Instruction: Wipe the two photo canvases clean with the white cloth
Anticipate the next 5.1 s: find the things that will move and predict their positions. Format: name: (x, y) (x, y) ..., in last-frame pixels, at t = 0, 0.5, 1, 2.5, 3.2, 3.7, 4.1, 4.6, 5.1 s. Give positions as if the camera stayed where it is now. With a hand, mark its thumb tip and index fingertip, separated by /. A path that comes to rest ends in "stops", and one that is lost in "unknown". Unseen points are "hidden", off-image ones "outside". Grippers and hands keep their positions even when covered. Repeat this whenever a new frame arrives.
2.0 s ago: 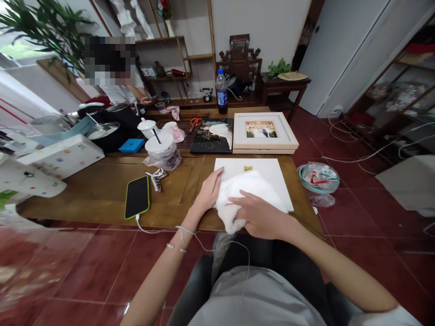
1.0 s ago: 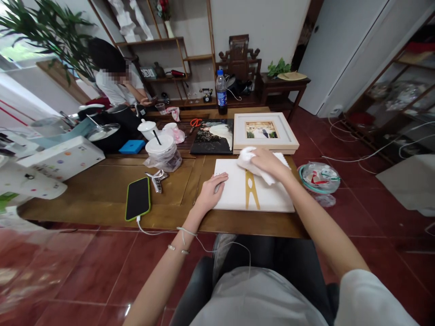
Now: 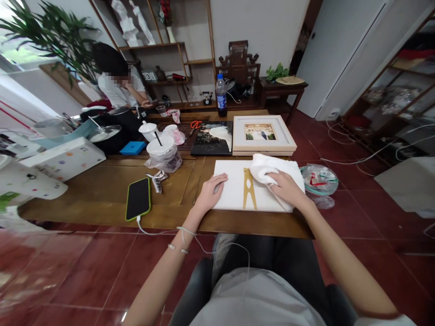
white cloth: (276, 177) (288, 215) (268, 170) (266, 203) (258, 181) (258, 179) (254, 186) (253, 185) (246, 199)
left hand: (224, 184)/(231, 181) (224, 184)/(230, 180) (224, 184)/(231, 180) (224, 184)/(231, 180) (224, 184)/(231, 180) (224, 184)/(231, 180) (224, 184)/(230, 180) (224, 184)/(231, 179) (221, 181)/(226, 170)
right hand: (272, 184)/(261, 177) (297, 240)/(270, 237) (268, 182)/(256, 182) (270, 233)/(256, 232) (252, 202)/(240, 196) (254, 198)/(239, 188) (245, 205)/(235, 201) (254, 202)/(240, 192) (234, 222)/(228, 222)

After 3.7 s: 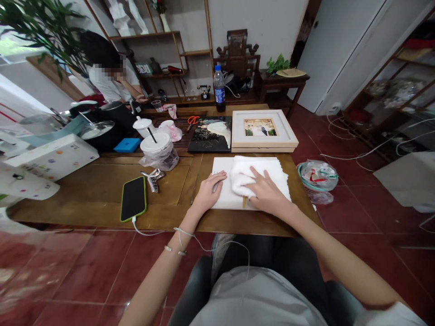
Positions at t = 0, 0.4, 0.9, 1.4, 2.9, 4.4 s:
white cloth: (258, 177) (254, 184) (254, 183) (246, 198) (286, 178) (288, 207)
left hand: (223, 183)/(230, 178) (223, 183)/(229, 178) (223, 182)/(230, 177) (220, 179)/(225, 168) (224, 183)/(230, 177) (225, 184)/(231, 177)
right hand: (255, 197)/(238, 187) (245, 205)/(235, 200) (254, 201)/(239, 191) (234, 223)/(228, 222) (285, 184)/(273, 183) (305, 236)/(281, 238)

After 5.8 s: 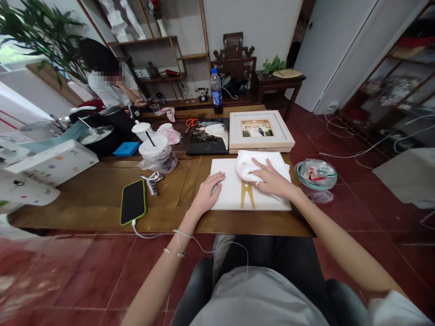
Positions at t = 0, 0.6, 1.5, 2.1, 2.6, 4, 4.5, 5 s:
white cloth: (262, 169) (262, 199) (256, 203) (253, 174) (255, 199) (235, 166) (278, 169) (282, 189)
right hand: (259, 183)/(244, 178) (266, 229)/(246, 226) (250, 231)/(240, 228) (237, 186)/(230, 177) (248, 221)/(234, 214) (224, 169)/(220, 170) (273, 173)/(265, 168) (280, 196)/(269, 187)

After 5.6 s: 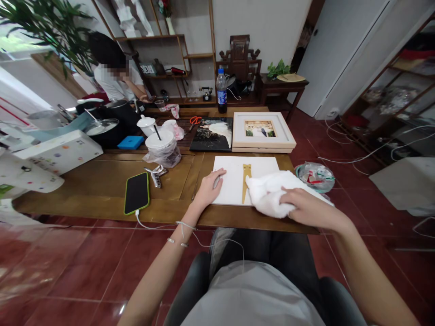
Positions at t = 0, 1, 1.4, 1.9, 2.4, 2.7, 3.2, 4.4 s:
white cloth: (280, 193) (280, 198) (272, 172) (260, 187) (257, 170) (254, 172) (253, 194) (250, 174)
right hand: (293, 211)/(277, 210) (289, 221)/(268, 221) (262, 173)/(256, 167) (258, 208)/(243, 202) (251, 175)/(243, 174) (244, 185)/(234, 175) (254, 215)/(239, 207) (246, 185)/(236, 176)

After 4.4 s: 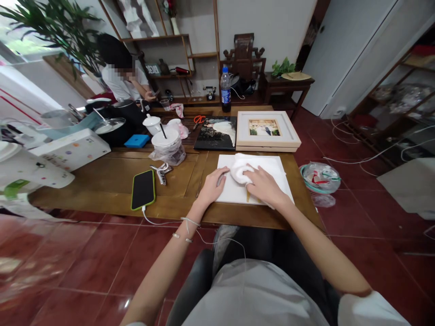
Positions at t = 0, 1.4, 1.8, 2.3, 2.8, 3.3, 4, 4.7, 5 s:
white cloth: (254, 173) (253, 162) (283, 165) (283, 166) (289, 193) (278, 167) (280, 184) (273, 188) (270, 187)
right hand: (250, 184)/(240, 175) (243, 163)/(238, 163) (276, 164)/(271, 164) (276, 171)/(269, 167) (291, 206)/(276, 203) (268, 172)/(261, 167) (285, 204)/(265, 196) (267, 212)/(254, 209) (262, 208)/(252, 205)

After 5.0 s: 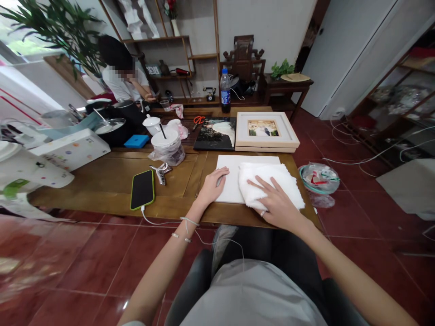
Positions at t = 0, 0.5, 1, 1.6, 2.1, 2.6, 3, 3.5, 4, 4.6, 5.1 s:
white cloth: (268, 187) (263, 169) (262, 188) (256, 176) (254, 181) (253, 170) (254, 195) (252, 170) (249, 189) (245, 163) (271, 165)
left hand: (225, 177)/(232, 174) (225, 177)/(232, 174) (225, 178)/(232, 174) (225, 177)/(232, 173) (225, 177)/(231, 173) (225, 177)/(231, 173) (224, 177)/(231, 174) (226, 176)/(229, 165) (224, 173)/(229, 170) stops
right hand: (260, 208)/(251, 205) (245, 184)/(243, 181) (248, 210)/(243, 207) (238, 192)/(236, 191) (238, 196)/(235, 193) (233, 183)/(231, 178) (237, 219)/(234, 216) (232, 176)/(231, 172) (240, 212)/(232, 210) (229, 165)/(226, 167) (260, 158)/(257, 160)

